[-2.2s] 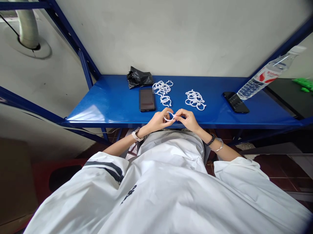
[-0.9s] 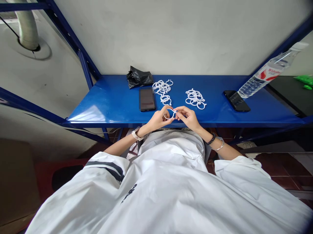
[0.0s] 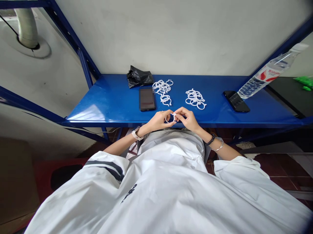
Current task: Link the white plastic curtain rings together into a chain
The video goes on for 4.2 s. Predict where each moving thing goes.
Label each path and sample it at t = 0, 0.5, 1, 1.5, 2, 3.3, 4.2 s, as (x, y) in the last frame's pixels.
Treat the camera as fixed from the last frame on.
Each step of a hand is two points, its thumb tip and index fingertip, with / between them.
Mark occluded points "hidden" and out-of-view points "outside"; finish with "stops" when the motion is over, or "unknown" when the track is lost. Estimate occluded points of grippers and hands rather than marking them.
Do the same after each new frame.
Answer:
left hand: (176, 122)/(174, 118) (176, 122)/(174, 114) (174, 120)/(175, 112) (173, 118)/(173, 115) (173, 117)/(172, 118) (171, 111)/(167, 118) (176, 122)/(174, 114)

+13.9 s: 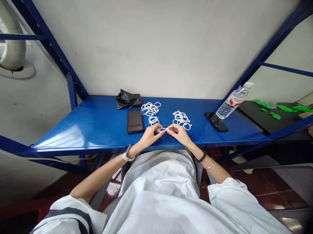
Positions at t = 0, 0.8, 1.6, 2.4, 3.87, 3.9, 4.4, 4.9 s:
white plastic curtain ring: (162, 130) (162, 129) (162, 128) (163, 128) (166, 131) (167, 132) (164, 160) (161, 165)
right hand: (167, 130)/(167, 130) (167, 131)/(167, 130) (167, 130)/(168, 130) (168, 127)/(169, 130) (169, 128)/(169, 126) (170, 128)/(169, 127) (167, 147)/(164, 149) (161, 164)/(163, 167)

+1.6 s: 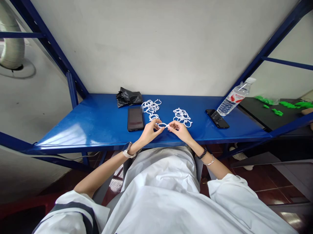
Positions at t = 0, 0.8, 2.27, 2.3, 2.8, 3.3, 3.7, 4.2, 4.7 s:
white plastic curtain ring: (162, 125) (164, 125) (166, 128) (167, 129) (165, 157) (161, 161) (171, 123) (167, 120) (166, 122)
left hand: (165, 128)/(162, 124) (163, 125)/(162, 126) (166, 132)/(166, 125) (166, 132)/(166, 126) (162, 128)/(165, 125) (160, 128)/(162, 126) (167, 123)/(167, 126) (167, 117)/(166, 122) (167, 118)/(168, 122)
right hand: (167, 127)/(168, 127) (168, 124)/(169, 127) (170, 125)/(169, 124) (170, 125)/(169, 124) (167, 144)/(165, 145) (162, 160)/(164, 164) (171, 119)/(173, 127) (168, 120)/(170, 124) (169, 120)/(169, 126)

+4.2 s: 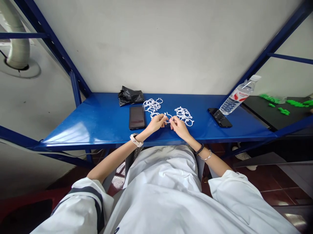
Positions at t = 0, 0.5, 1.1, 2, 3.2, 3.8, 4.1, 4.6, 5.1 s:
white plastic curtain ring: (168, 118) (167, 121) (167, 122) (167, 122) (167, 122) stops

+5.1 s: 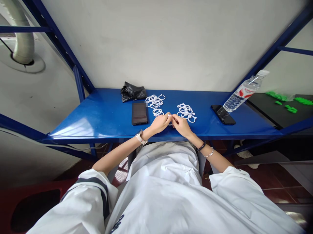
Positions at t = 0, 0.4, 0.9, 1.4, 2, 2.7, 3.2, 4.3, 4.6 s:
right hand: (171, 118)/(171, 122) (170, 118)/(170, 122) (170, 119)/(169, 121) (169, 119)/(170, 121) (170, 119)/(168, 114) (172, 120)/(168, 117) (171, 119)/(169, 117) (172, 119)/(170, 116) (172, 117)/(172, 115)

